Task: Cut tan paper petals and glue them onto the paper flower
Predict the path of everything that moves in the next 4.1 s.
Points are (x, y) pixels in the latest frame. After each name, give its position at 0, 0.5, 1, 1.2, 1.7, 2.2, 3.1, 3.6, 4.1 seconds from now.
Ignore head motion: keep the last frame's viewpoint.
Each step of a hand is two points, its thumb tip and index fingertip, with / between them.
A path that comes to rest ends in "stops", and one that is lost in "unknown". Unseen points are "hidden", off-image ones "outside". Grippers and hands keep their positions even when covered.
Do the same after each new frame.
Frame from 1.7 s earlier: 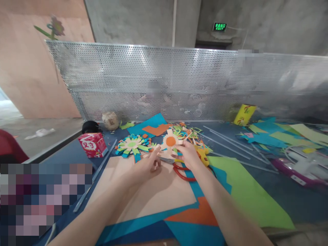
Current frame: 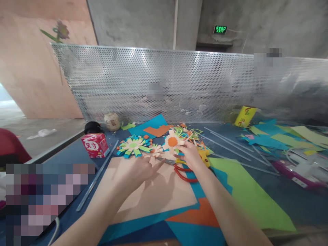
tan paper flower with orange center: (173, 142) (174, 141) (167, 145) (165, 147) (160, 153) (163, 156) (175, 143) (159, 170) (164, 175)
red and yellow scissors: (178, 166) (178, 166) (178, 166) (178, 166) (178, 166) (178, 166) (178, 166) (178, 166) (185, 174)
left hand: (148, 166)/(163, 158) (166, 184)/(179, 178) (218, 240)/(216, 241) (187, 171)/(186, 174) (159, 146)/(157, 150) (162, 149)/(161, 152) (140, 140)/(138, 139) (130, 172)/(130, 162) (128, 171)/(128, 162)
right hand: (175, 145)/(178, 145) (175, 145)/(179, 144) (170, 148)/(173, 147) (170, 150)/(173, 149) (167, 152)/(169, 150) (169, 148)/(170, 150) (179, 143)/(182, 144) (165, 162)/(165, 161) (182, 169)/(182, 164)

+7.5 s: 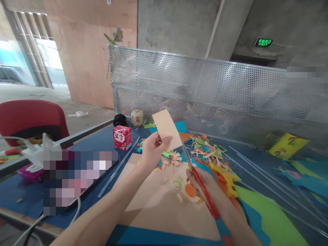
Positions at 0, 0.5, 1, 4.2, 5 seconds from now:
tan paper strip: (167, 130) (167, 129) (167, 130) (160, 128) (167, 130)
left hand: (172, 138)/(171, 137) (173, 138)/(170, 136) (170, 137)/(170, 137) (163, 132)/(163, 137) (168, 137)/(168, 140)

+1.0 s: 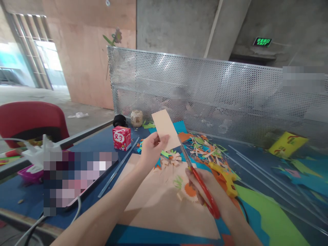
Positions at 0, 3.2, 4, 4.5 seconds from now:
tan paper strip: (166, 130) (159, 129) (166, 130) (167, 131)
left hand: (169, 137)/(169, 137) (162, 132)/(162, 137) (167, 137)/(167, 140) (168, 137)/(168, 140)

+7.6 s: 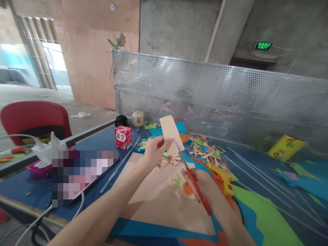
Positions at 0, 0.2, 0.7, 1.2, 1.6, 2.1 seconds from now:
tan paper strip: (172, 134) (170, 134) (172, 136) (174, 139) (176, 140) (177, 142)

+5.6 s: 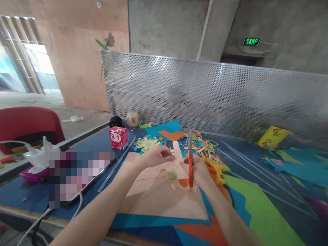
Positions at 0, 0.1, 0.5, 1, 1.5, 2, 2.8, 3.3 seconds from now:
red and yellow scissors: (190, 160) (190, 159) (188, 160) (183, 162) (189, 158) (198, 152) (206, 151) (201, 152)
tan paper strip: (178, 157) (182, 155) (180, 162) (171, 151) (178, 152) (173, 148) (184, 151) (181, 156)
left hand: (174, 159)/(170, 160) (168, 172)/(165, 165) (158, 178)/(159, 173) (175, 147)/(169, 148) (180, 155)/(174, 157) (174, 148)/(170, 150) (174, 154)/(176, 149) (177, 159)/(175, 162)
right hand: (182, 162)/(186, 162) (185, 162)/(187, 162) (184, 162)/(186, 163) (169, 167)/(176, 164) (176, 162)/(182, 160) (185, 153)/(192, 154) (191, 152)/(196, 151) (186, 154)/(194, 152)

